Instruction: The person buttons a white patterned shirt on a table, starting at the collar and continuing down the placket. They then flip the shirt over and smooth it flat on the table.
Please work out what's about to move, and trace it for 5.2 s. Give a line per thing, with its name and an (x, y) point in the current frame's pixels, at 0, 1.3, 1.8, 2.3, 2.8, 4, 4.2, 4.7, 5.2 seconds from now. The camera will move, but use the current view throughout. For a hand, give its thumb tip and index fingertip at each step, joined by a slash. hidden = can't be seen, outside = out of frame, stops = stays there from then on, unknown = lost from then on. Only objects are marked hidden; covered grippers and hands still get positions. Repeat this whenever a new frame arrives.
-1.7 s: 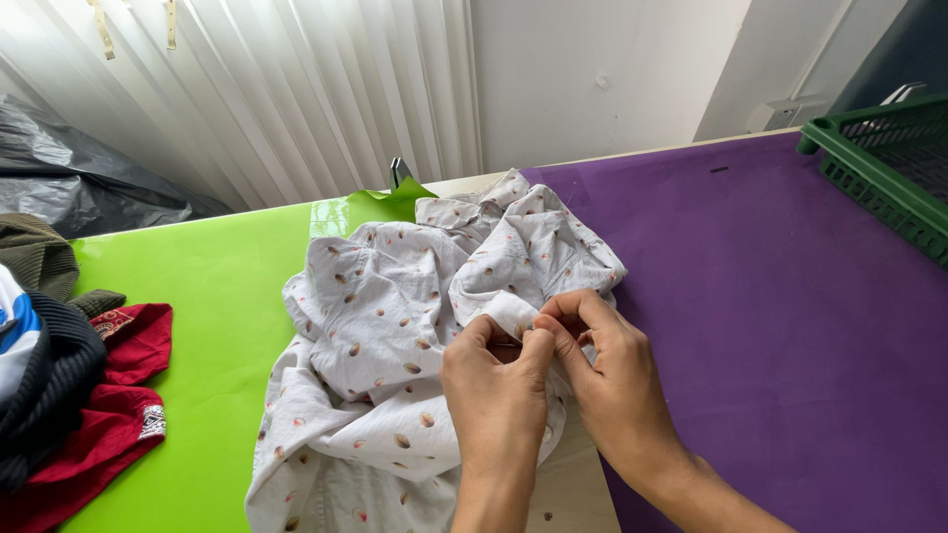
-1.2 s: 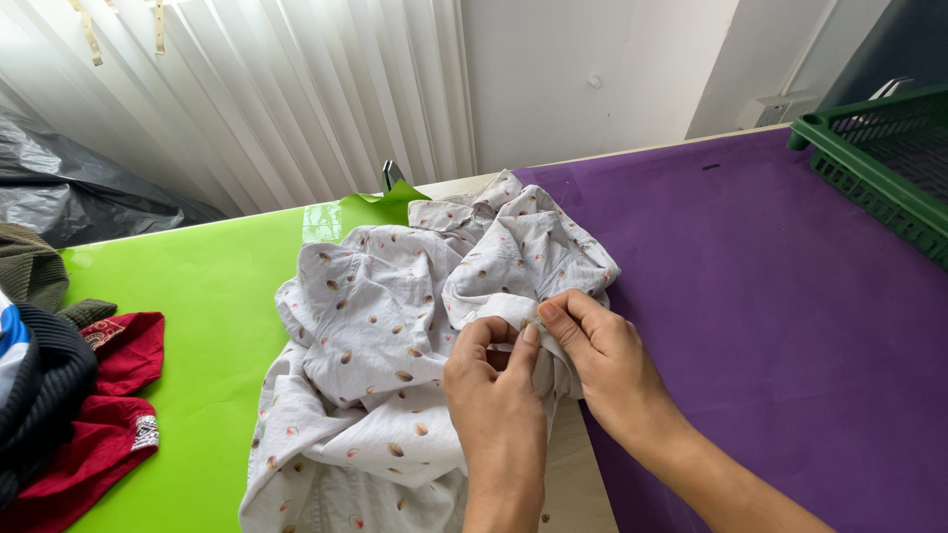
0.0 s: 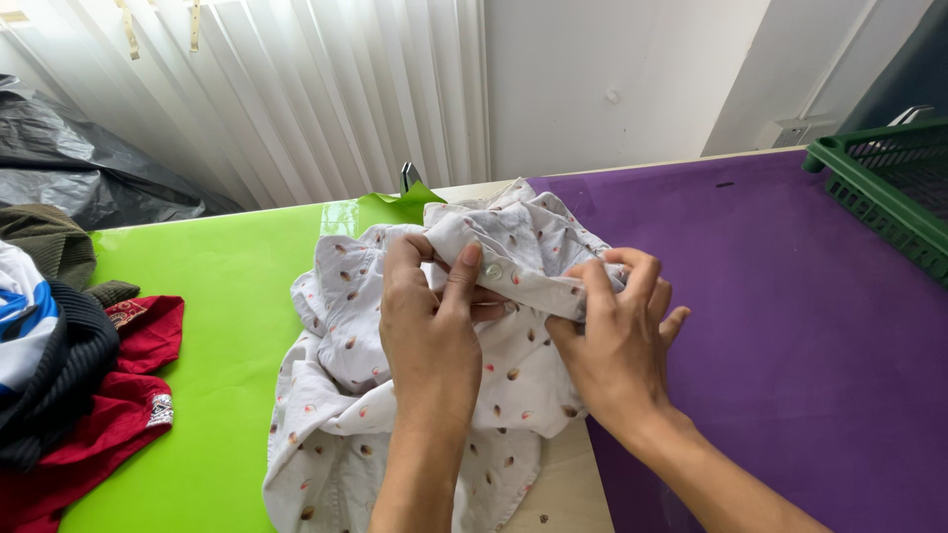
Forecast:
white patterned shirt: (496, 355) (449, 338) (436, 325) (432, 327) (415, 331) (399, 351) (398, 353) (402, 350) (387, 350)
left hand: (469, 245)/(457, 264) (445, 322)/(438, 321) (481, 368)/(450, 365) (477, 365)/(451, 365) (482, 360)/(449, 363) (518, 321)/(518, 329) (509, 319)/(511, 340) (506, 361)/(493, 347) (496, 346)/(483, 322)
right hand: (557, 325)/(581, 285) (569, 290)/(574, 277) (532, 335)/(528, 313) (520, 334)/(528, 321) (494, 343)/(497, 332) (529, 313)/(538, 275) (517, 316)/(535, 279) (510, 342)/(527, 312) (515, 332)/(528, 315)

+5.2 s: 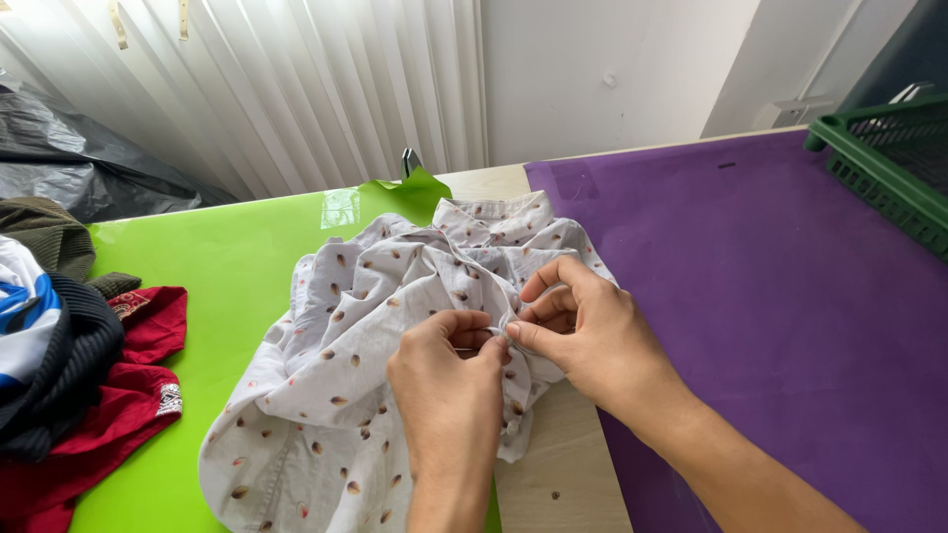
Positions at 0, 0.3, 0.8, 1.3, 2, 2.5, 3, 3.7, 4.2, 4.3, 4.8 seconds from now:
white patterned shirt: (385, 341) (386, 329) (384, 332) (376, 341) (378, 336) (389, 336) (375, 335) (449, 332) (410, 338) (408, 340) (416, 331)
left hand: (497, 336)/(484, 312) (498, 333)/(488, 311) (494, 319)/(495, 304) (490, 285)/(476, 293) (494, 295)/(472, 317) (511, 291)/(490, 312) (499, 274)/(480, 296) (456, 262)/(434, 207) (490, 375)/(455, 334) (498, 372)/(461, 328) (499, 365)/(468, 320)
right hand: (517, 322)/(530, 304) (519, 319)/(531, 288) (517, 329)/(551, 273) (503, 305)/(549, 243) (516, 306)/(568, 264) (534, 296)/(546, 285) (497, 316)/(519, 297) (518, 289)/(525, 259) (516, 363)/(525, 344) (525, 365)/(539, 349) (522, 371)/(539, 358)

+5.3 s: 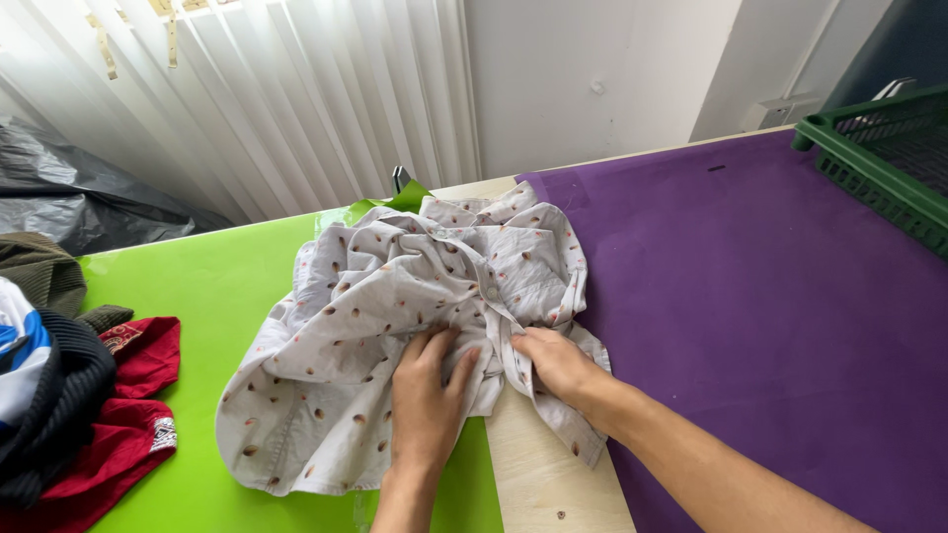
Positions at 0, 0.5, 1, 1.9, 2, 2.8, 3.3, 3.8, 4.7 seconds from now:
white patterned shirt: (415, 318) (418, 308) (423, 309) (400, 324) (396, 322) (393, 335) (389, 336) (390, 333) (382, 329)
left hand: (473, 353)/(455, 333) (469, 334)/(465, 329) (480, 354)/(476, 345) (492, 333)/(479, 326) (479, 327)/(470, 331) (485, 334)/(471, 332) (483, 341)/(469, 335) (483, 339)/(480, 328) (490, 306)/(473, 326)
right hand: (515, 336)/(512, 351) (538, 326)/(525, 320) (549, 315)/(545, 324) (513, 326)/(505, 315) (514, 326)/(508, 314) (502, 329)/(509, 312) (503, 323)/(500, 322) (507, 342)/(496, 327) (493, 319)/(526, 268)

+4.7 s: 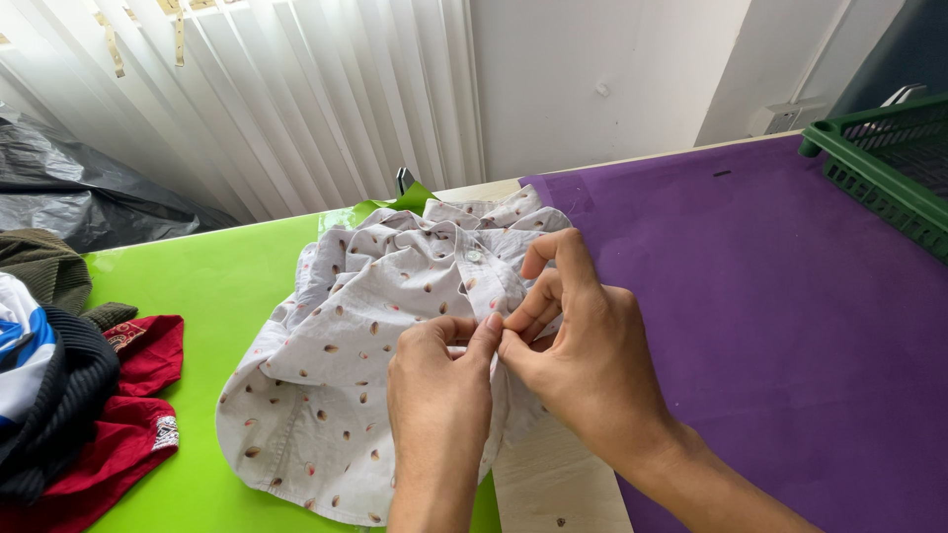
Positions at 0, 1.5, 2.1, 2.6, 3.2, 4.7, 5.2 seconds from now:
white patterned shirt: (388, 333) (398, 332) (397, 331) (413, 312) (427, 345) (477, 183) (506, 302)
left hand: (497, 310)/(479, 330) (495, 324)/(489, 337) (511, 322)/(500, 340) (411, 343)/(428, 358) (448, 411)/(430, 371) (278, 231)/(285, 228) (389, 336)/(349, 301)
right hand: (500, 323)/(535, 272) (515, 319)/(496, 331) (526, 315)/(536, 311) (554, 292)/(547, 295) (526, 319)/(518, 294) unknown

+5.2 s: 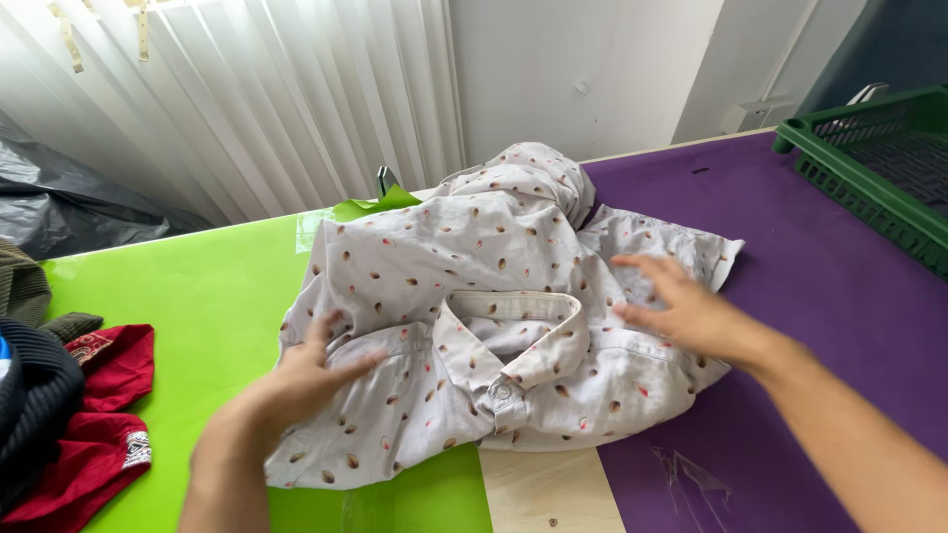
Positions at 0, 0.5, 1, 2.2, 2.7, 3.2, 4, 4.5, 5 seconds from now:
white patterned shirt: (496, 318) (533, 393) (510, 404) (521, 235) (552, 332) (551, 310) (611, 372) (594, 427) (582, 428)
left hand: (374, 358)/(330, 320) (340, 436)/(361, 423) (372, 447)/(370, 365) (380, 244)/(378, 239) (226, 386)/(249, 381) (278, 378)/(301, 342) (456, 371)/(433, 351) (346, 349)/(325, 326) (236, 398)/(246, 377)
right hand: (620, 315)/(618, 277) (561, 441)/(563, 469) (598, 332)/(600, 293) (843, 184)/(793, 175) (874, 270)/(875, 265) (806, 279)/(800, 265) (663, 302)/(646, 292) (677, 312)/(686, 263) (934, 238)/(925, 232)

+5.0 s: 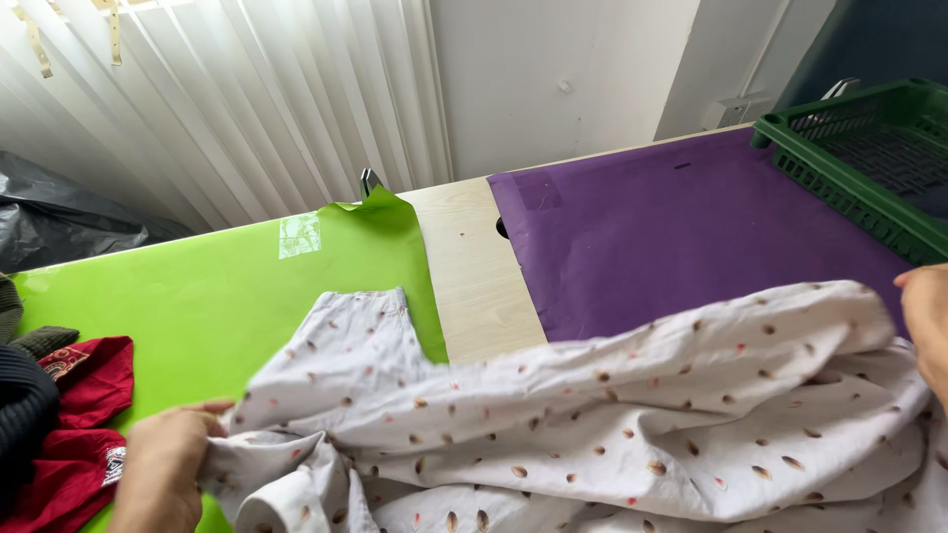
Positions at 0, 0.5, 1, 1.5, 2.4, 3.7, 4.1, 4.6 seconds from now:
white patterned shirt: (578, 437) (573, 451) (573, 417) (552, 395) (562, 382) (554, 372) (522, 300) (529, 308)
left hand: (225, 415)/(235, 392) (292, 396)/(307, 386) (197, 336)/(229, 386) (196, 322)/(167, 277) (218, 262)/(225, 252) (295, 287)/(305, 278) (309, 194)/(219, 128) (309, 444)/(225, 449)
right hand: (923, 245)/(914, 238) (711, 354)/(711, 323) (765, 239)/(750, 232) (777, 249)/(780, 236) (756, 192)/(710, 198) (650, 223)/(648, 216) (642, 182)/(665, 118) (832, 336)/(880, 333)

